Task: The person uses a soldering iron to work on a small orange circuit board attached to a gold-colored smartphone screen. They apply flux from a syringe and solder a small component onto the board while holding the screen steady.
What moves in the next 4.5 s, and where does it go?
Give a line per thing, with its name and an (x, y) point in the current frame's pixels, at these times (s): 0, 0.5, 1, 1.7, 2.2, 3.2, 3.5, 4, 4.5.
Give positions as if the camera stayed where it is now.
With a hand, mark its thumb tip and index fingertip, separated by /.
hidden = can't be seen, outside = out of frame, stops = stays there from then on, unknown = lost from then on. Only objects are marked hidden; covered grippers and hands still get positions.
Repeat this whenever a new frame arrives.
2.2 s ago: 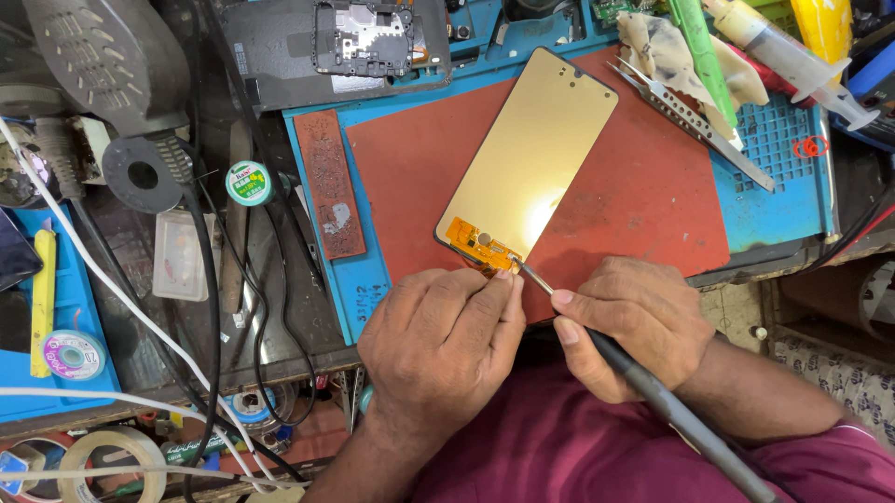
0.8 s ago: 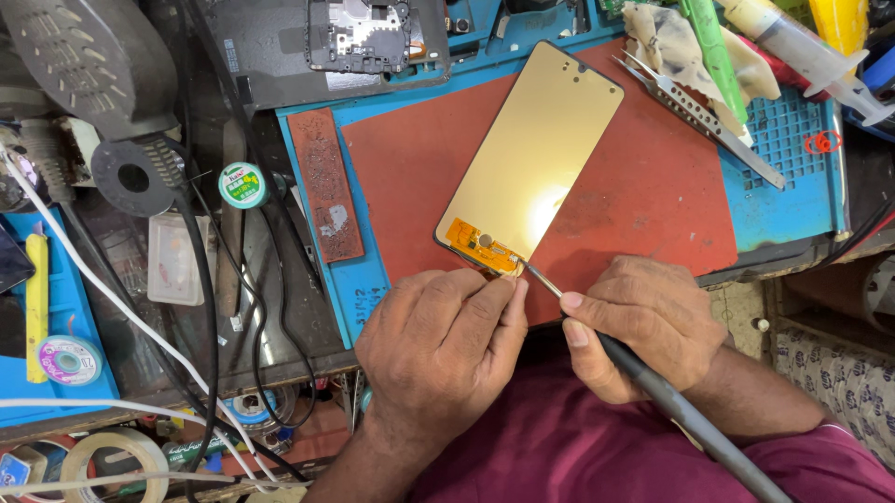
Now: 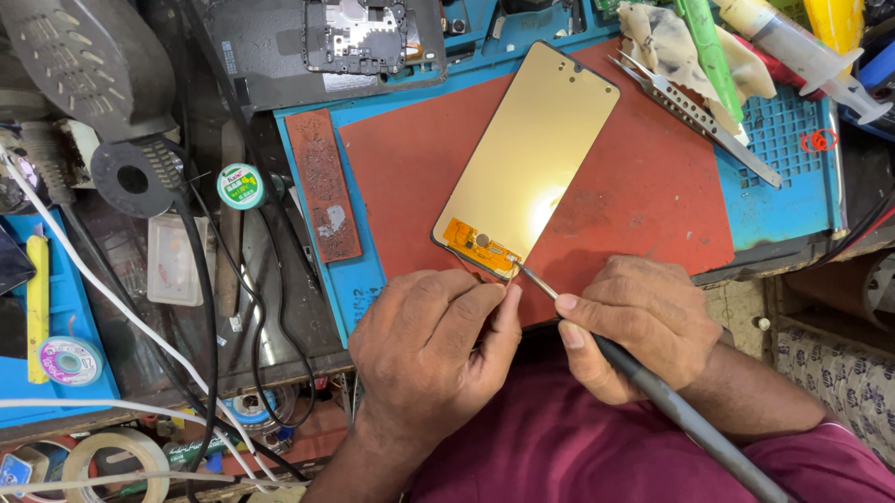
thin copper desoldering wick strand: (510, 277) (510, 276) (506, 279) (500, 278) (497, 277) (495, 277) (494, 279) stops
left hand: (512, 290)/(496, 289) (510, 295)/(496, 289) (509, 293)/(490, 293) (511, 295)/(491, 292) (510, 296)/(490, 292) (488, 299)/(485, 292) (486, 301)/(486, 295) (486, 304)/(488, 301) (481, 306)/(486, 304)

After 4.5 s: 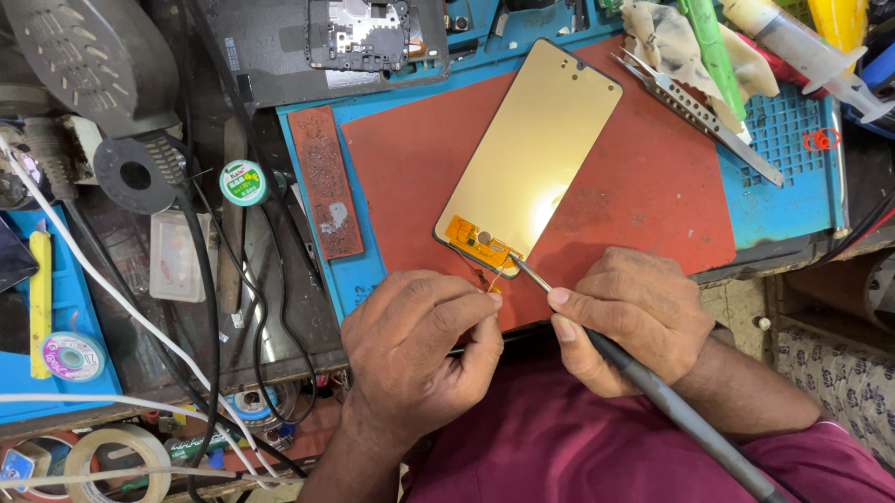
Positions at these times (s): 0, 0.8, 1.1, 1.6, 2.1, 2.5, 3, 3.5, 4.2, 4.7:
soldering iron with dark gray handle: (645, 379) (645, 379) (653, 378) (656, 379) (687, 370) (663, 372) (653, 375) (642, 379) (656, 375) (655, 374)
left hand: (482, 304)/(487, 301) (485, 305)/(487, 302) (487, 306)/(488, 304) (487, 305)/(489, 302) (508, 311)/(503, 322) (516, 329)/(512, 322) (517, 333)/(514, 323) (509, 330)/(506, 321) (516, 319)/(509, 322) (512, 327)/(509, 321)
right hand: (557, 304)/(558, 295) (561, 307)/(564, 297) (566, 305)/(571, 299) (570, 306)/(574, 296) (595, 301)/(598, 284) (577, 303)/(584, 293) (566, 303)/(573, 294) (558, 304)/(566, 295) (577, 302)/(582, 292) (572, 301)/(579, 295)

